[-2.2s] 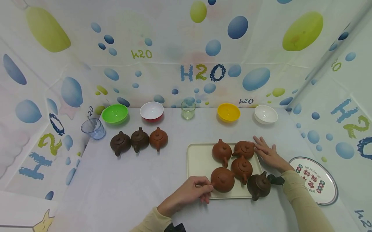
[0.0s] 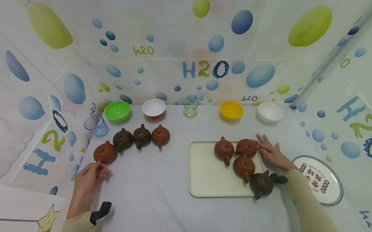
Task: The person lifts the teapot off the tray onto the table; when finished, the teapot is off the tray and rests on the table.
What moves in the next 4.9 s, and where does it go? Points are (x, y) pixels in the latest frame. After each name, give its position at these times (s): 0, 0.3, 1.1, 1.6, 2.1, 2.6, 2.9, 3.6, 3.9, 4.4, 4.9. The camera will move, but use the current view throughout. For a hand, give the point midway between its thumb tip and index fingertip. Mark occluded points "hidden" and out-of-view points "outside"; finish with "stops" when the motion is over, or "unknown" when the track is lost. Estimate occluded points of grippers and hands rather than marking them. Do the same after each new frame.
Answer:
left hand: (97, 161) (97, 161) (96, 161) (94, 161) (89, 165) (105, 175) (137, 163) (213, 165) (223, 164) (215, 160) (215, 160)

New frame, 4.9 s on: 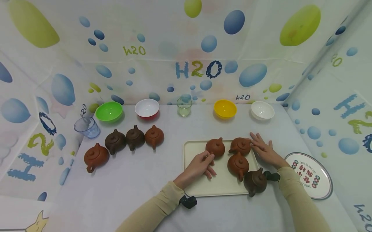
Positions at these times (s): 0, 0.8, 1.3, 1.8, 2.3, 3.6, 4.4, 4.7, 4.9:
round reddish-brown clay teapot: (215, 148) (215, 148) (215, 148) (214, 149) (211, 150) (134, 160) (119, 158) (122, 157) (123, 157)
left hand: (209, 160) (209, 160) (209, 160) (207, 162) (203, 164) (129, 176) (115, 169) (118, 167) (118, 169)

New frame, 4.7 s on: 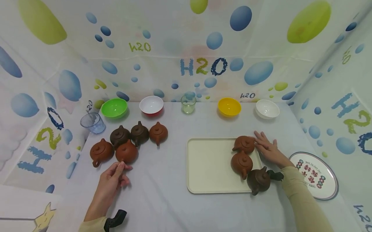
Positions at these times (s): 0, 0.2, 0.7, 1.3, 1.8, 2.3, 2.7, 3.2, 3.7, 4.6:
left hand: (123, 163) (123, 164) (123, 164) (121, 165) (119, 165) (116, 167) (113, 168) (143, 177) (186, 161) (233, 147)

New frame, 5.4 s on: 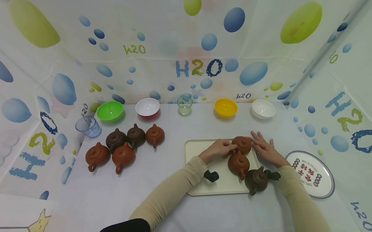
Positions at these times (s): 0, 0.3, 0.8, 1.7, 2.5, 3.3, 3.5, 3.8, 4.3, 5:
small brown clay teapot: (242, 145) (241, 145) (242, 145) (240, 140) (207, 143) (172, 169) (163, 168) (148, 160) (144, 157) (145, 154)
left hand: (231, 149) (231, 149) (230, 150) (228, 146) (195, 151) (160, 180) (152, 179) (139, 171) (137, 165) (139, 163)

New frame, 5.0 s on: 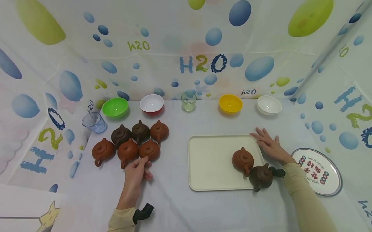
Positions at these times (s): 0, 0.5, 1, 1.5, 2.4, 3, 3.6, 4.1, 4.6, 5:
left hand: (143, 159) (143, 158) (144, 158) (138, 161) (196, 178) (240, 177) (233, 168) (230, 168) stops

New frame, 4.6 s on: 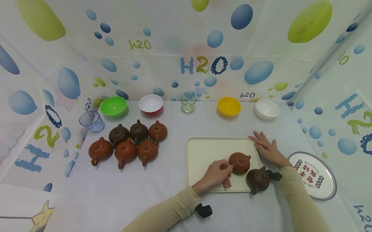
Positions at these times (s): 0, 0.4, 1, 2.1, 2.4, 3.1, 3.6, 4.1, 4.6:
brown clay teapot with knobbed lid: (239, 163) (239, 163) (237, 159) (219, 150) (202, 142) (170, 145) stops
left hand: (228, 171) (228, 170) (226, 166) (207, 158) (191, 151) (166, 154) stops

